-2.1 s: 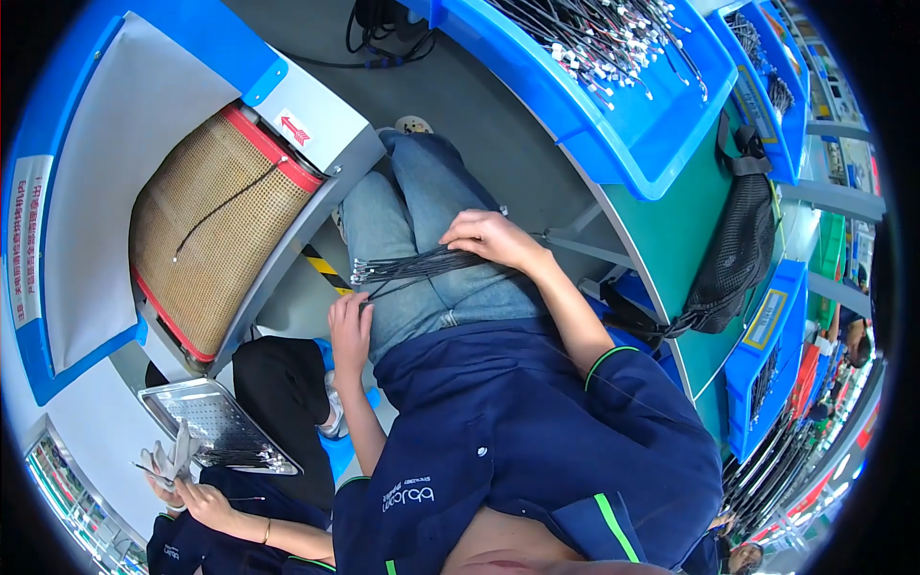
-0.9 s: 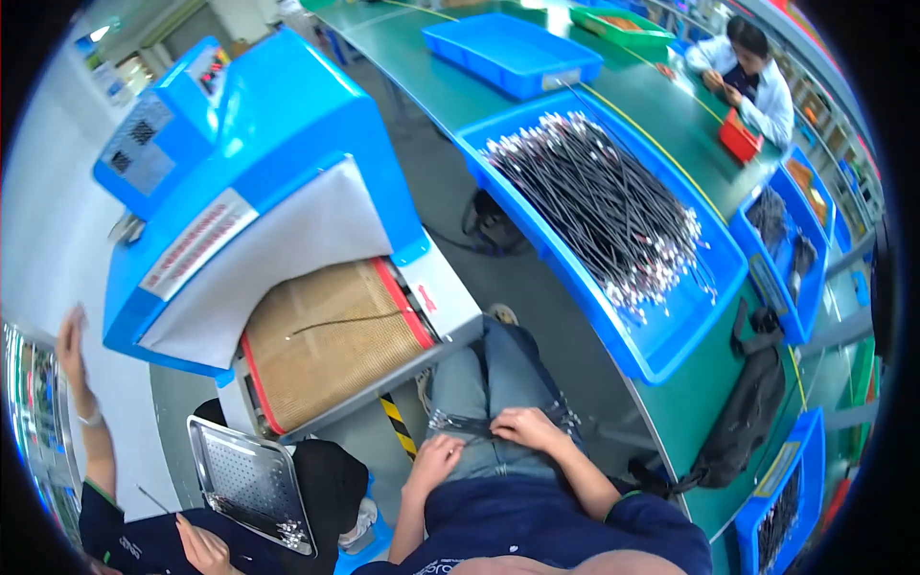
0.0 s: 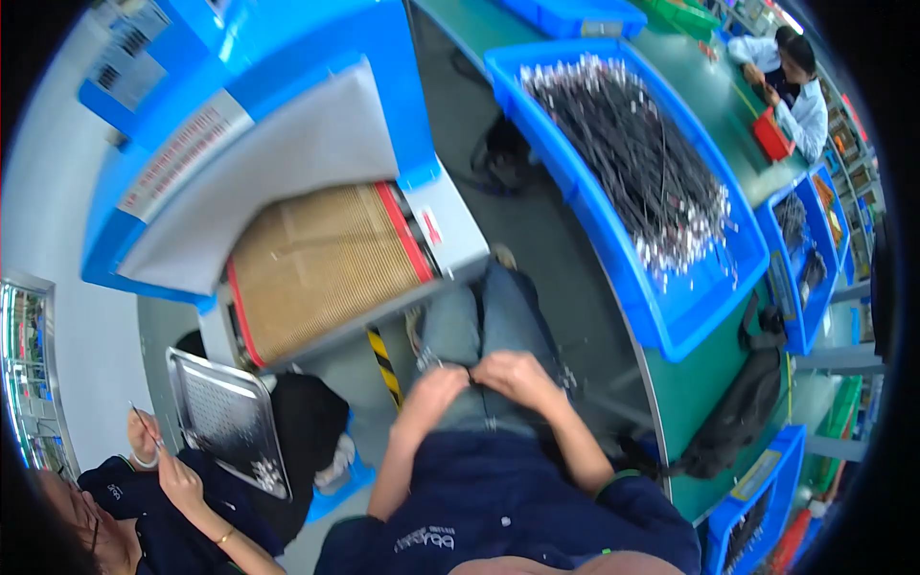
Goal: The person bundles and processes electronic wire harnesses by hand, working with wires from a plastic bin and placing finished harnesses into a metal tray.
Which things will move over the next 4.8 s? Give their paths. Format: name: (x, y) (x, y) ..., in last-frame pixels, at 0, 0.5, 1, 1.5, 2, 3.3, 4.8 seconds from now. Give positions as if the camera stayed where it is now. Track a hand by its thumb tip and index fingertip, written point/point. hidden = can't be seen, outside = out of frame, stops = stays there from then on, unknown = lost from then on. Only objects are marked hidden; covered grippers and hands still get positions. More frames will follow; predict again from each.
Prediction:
black wire harness: hidden (494, 368) (495, 369) (490, 369) (491, 370) (453, 358) (349, 260)
left hand: (462, 385)/(463, 376) (462, 369)/(461, 363) (458, 376)/(456, 367) (455, 372)/(454, 366) (455, 374)/(457, 367) (404, 376)/(403, 371) (251, 293)/(254, 286)
right hand: (481, 377)/(480, 374) (473, 363)/(470, 356) (467, 372)/(466, 364) (471, 370)/(470, 364) (477, 370)/(474, 364) (539, 346)/(540, 339) (425, 302)/(428, 293)

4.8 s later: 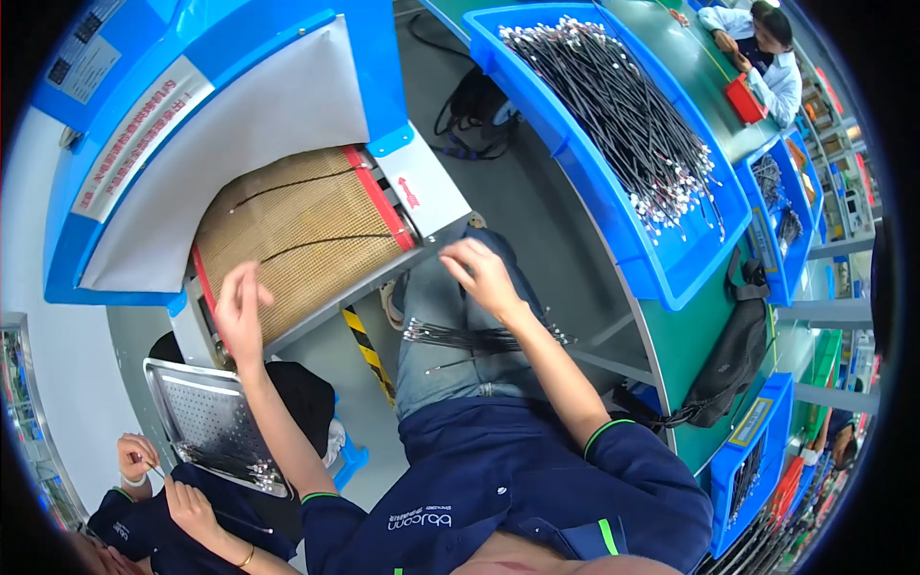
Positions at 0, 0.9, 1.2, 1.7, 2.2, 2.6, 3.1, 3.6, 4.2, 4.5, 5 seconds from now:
bundle of black wires: (479, 339) (484, 346) (488, 348) (491, 346) (498, 343) (482, 341) stops
black wire harness: hidden hidden hidden hidden hidden hidden (530, 331) (527, 337) (540, 336) (528, 323) (504, 327)
left hand: (251, 275)/(253, 267) (688, 517)/(678, 530) (698, 474)/(685, 472) (670, 419)/(671, 419) (498, 327)/(495, 308) (502, 342)/(495, 344) (516, 339)/(511, 332) (513, 341)/(514, 335) (519, 343)/(523, 337) (491, 339)/(492, 335) (468, 339)/(467, 337)
right hand: (443, 265)/(445, 256) (543, 346)/(541, 339) (556, 343)/(556, 338) (566, 334)/(566, 328) (568, 319)/(566, 314) (543, 330)/(540, 324) (528, 337)/(525, 329) (529, 341)/(526, 335) (543, 339)/(541, 333) (574, 320)/(574, 314) (595, 311)/(593, 306)

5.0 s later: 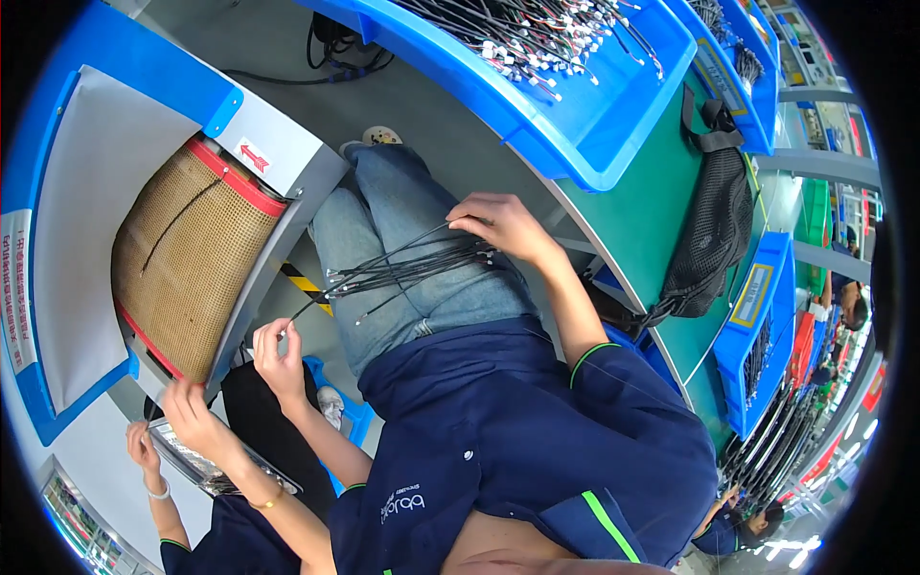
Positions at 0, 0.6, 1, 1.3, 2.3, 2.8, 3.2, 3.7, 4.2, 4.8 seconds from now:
black wire harness: (367, 269) (349, 283) (329, 293) (255, 300) (164, 261) stops
left hand: (287, 321)/(284, 320) (273, 332)/(270, 329) (264, 341)/(260, 338) (209, 343)/(204, 343) (267, 312)/(263, 297) (310, 315)/(310, 307) (330, 310)/(327, 301) (336, 312)/(330, 304) (335, 314)/(326, 309) (323, 312)/(318, 308)
right hand: (452, 225)/(450, 216) (445, 241)/(442, 236) (427, 257)/(426, 250) (345, 263)/(344, 257) (369, 277)/(369, 268) (374, 273)/(373, 264) (346, 308)/(338, 300) (344, 310)/(336, 304) (344, 312)/(341, 303) (345, 307)/(344, 297)

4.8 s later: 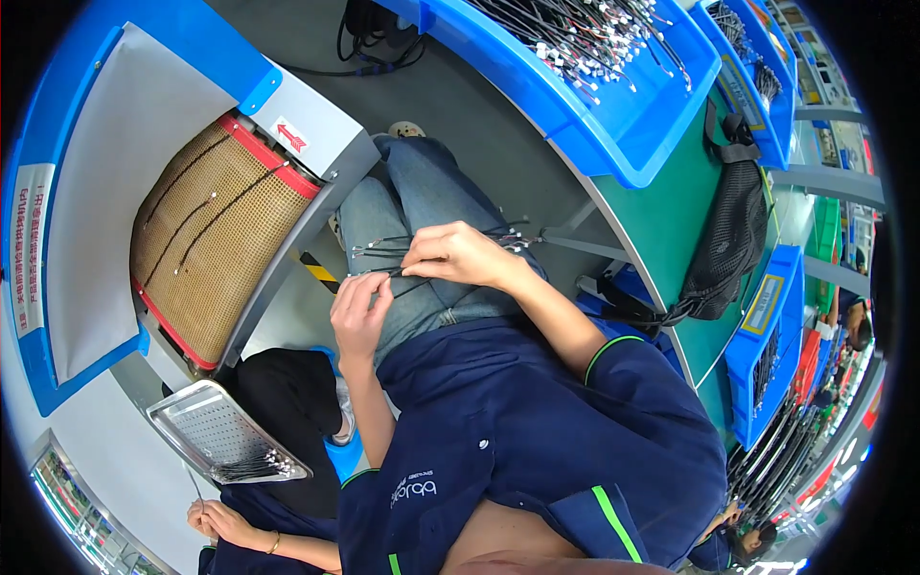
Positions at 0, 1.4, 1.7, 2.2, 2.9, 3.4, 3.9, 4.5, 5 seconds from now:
bundle of black wires: (434, 250) (434, 250) (434, 250) (434, 250) (434, 250) (439, 252) (451, 270) (428, 266) (428, 266)
black wire harness: (437, 254) (378, 260) (373, 265) (315, 255) (183, 224) (209, 197) stops
black wire harness: hidden hidden hidden hidden hidden hidden hidden (482, 212) (451, 228)
left hand: (383, 279)/(381, 272) (296, 316)/(291, 315) unknown
right hand: (411, 272)/(410, 263) (471, 227)/(472, 218) (468, 238)/(469, 231) (385, 229)/(384, 221) (179, 217)/(170, 202) (411, 262)/(412, 251) (485, 271)/(484, 264) (458, 241)/(452, 233) (420, 261)/(409, 252)

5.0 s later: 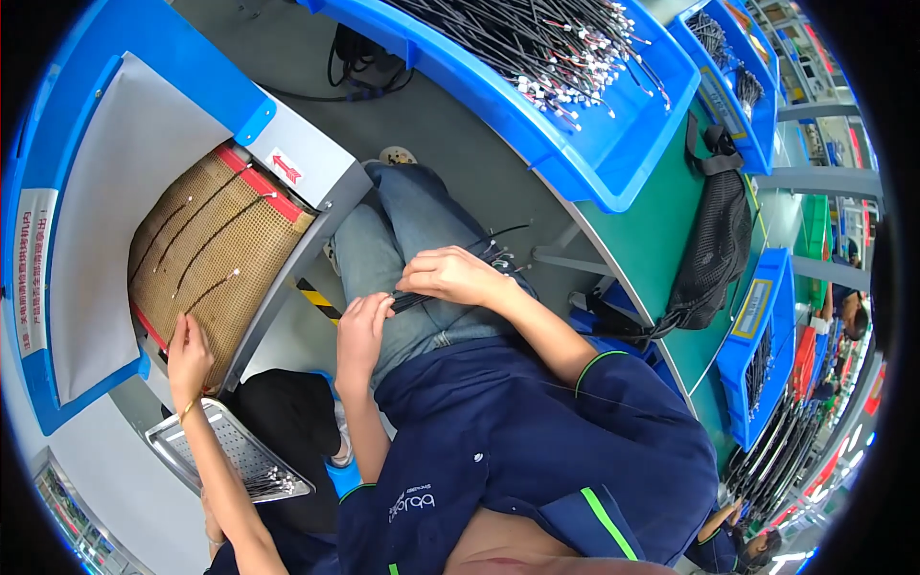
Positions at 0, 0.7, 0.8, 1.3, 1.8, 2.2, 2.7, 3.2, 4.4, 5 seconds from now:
black wire harness: (443, 262) (437, 274) (438, 276) (436, 278) (444, 276) (439, 273) (428, 283) (383, 283) (240, 351) (298, 313)
left hand: (388, 300)/(386, 296) (395, 305)/(399, 309) (394, 304)/(400, 310) (395, 307)/(390, 299) (388, 308)/(385, 301) (378, 305)/(376, 300) (374, 308)/(372, 305) (337, 320)/(330, 319) (194, 395)/(187, 397) (238, 367)/(230, 366)
right hand: (415, 293)/(405, 284) (410, 300)/(397, 289) (411, 303)/(398, 294) (409, 304)/(405, 295) (416, 298)/(416, 287) (421, 292)/(410, 282) (418, 295)/(407, 288) (381, 295)/(376, 286) (336, 304)/(339, 299) (379, 266)/(378, 258)

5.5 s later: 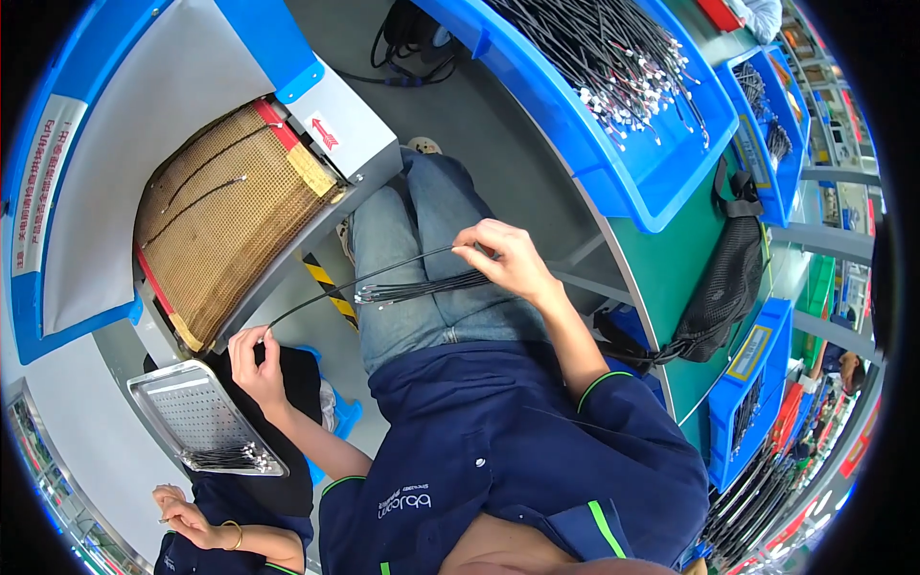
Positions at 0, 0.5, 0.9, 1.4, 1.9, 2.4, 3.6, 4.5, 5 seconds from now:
bundle of black wires: (436, 285) (436, 285) (436, 285) (436, 285) (436, 285) (436, 285) (401, 309) (369, 349) (376, 314)
black wire harness: (359, 279) (357, 282) (353, 287) (347, 295) (327, 242) (231, 216) (219, 191) stops
right hand: (457, 249)/(458, 242) (448, 263)/(449, 257) (428, 271)/(428, 263) (432, 279)/(433, 273) (371, 239)/(373, 232) (231, 205)/(226, 190) (372, 347)/(371, 341) (365, 358)/(361, 351) (389, 294)/(374, 284)

